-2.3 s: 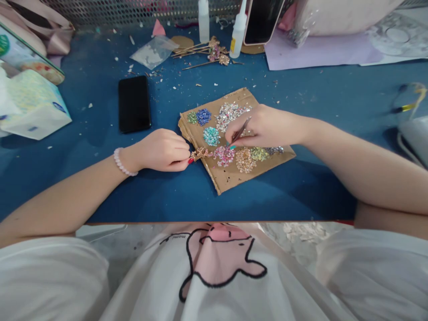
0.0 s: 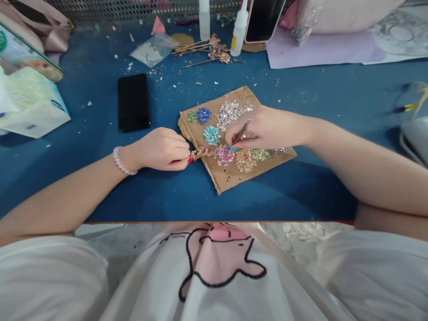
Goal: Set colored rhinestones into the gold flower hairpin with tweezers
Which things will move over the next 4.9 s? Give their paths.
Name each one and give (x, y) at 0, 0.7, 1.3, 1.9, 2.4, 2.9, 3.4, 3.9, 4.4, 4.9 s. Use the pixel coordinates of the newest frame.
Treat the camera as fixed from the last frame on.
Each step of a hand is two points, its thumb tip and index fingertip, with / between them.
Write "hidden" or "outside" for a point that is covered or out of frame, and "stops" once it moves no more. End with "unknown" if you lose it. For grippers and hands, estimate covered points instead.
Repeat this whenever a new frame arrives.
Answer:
gold flower hairpin: (197, 153) (197, 153) (198, 154) (198, 157) (204, 172) stops
metal tweezers: (240, 134) (242, 133) (244, 146) (249, 163) (253, 164) (253, 164) (255, 166) (255, 166) (253, 164) (252, 164)
left hand: (191, 155)/(171, 161) (190, 154)/(171, 161) (193, 155)/(175, 160) (193, 163)/(177, 166) (198, 179)/(182, 180) stops
right hand: (228, 144)/(239, 151) (227, 145)/(237, 152) (233, 154)/(236, 164) (239, 169)/(239, 172) (241, 170)/(239, 173) (240, 172)/(238, 174) (241, 172)/(239, 175) (240, 174)/(240, 178) (240, 173)/(239, 173) (239, 172)/(237, 173)

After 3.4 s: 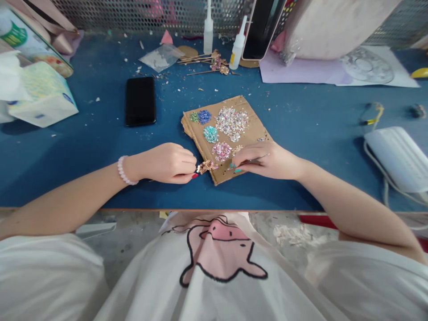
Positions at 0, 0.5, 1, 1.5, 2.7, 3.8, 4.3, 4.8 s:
gold flower hairpin: (203, 167) (203, 168) (203, 168) (203, 168) (204, 168) (207, 171) stops
left hand: (197, 171)/(180, 175) (197, 173)/(181, 176) (197, 173)/(181, 176) (198, 172)/(182, 176) (197, 171)/(181, 175) (202, 183)/(184, 186) (202, 188)/(194, 191) (205, 193)/(208, 188)

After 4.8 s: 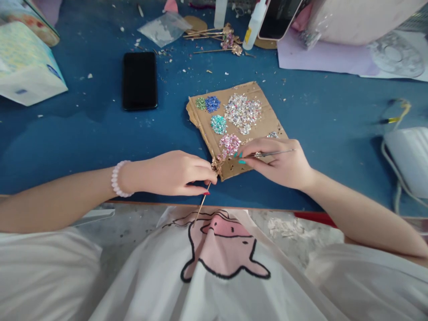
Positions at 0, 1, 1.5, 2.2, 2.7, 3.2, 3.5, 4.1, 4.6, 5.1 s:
metal tweezers: (265, 154) (261, 158) (261, 158) (261, 160) (259, 163) stops
left hand: (210, 188)/(212, 183) (206, 176)/(214, 180) (212, 179)/(215, 185) (211, 179)/(217, 184) (214, 177)/(219, 178) (211, 177)/(217, 182) (212, 177)/(218, 179) (211, 178)/(217, 182) stops
right hand: (242, 154)/(239, 160) (239, 157)/(238, 164) (239, 158)/(237, 165) stops

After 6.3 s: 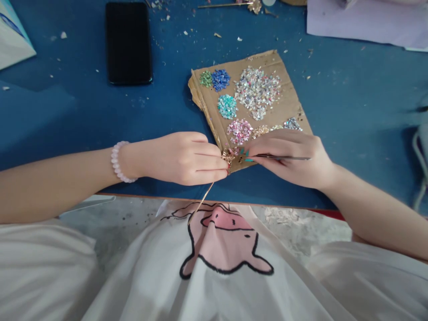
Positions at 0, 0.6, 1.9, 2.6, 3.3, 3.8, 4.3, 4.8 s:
metal tweezers: (276, 157) (275, 157) (280, 136) (274, 132) (274, 128) (274, 128) (274, 130) (277, 124)
right hand: (251, 150)/(249, 159) (251, 151)/(245, 159) (255, 137)/(251, 141) (258, 134)/(251, 137) (259, 128)/(252, 132) (259, 130)/(251, 133) (258, 133)/(250, 135) (260, 128)/(252, 129)

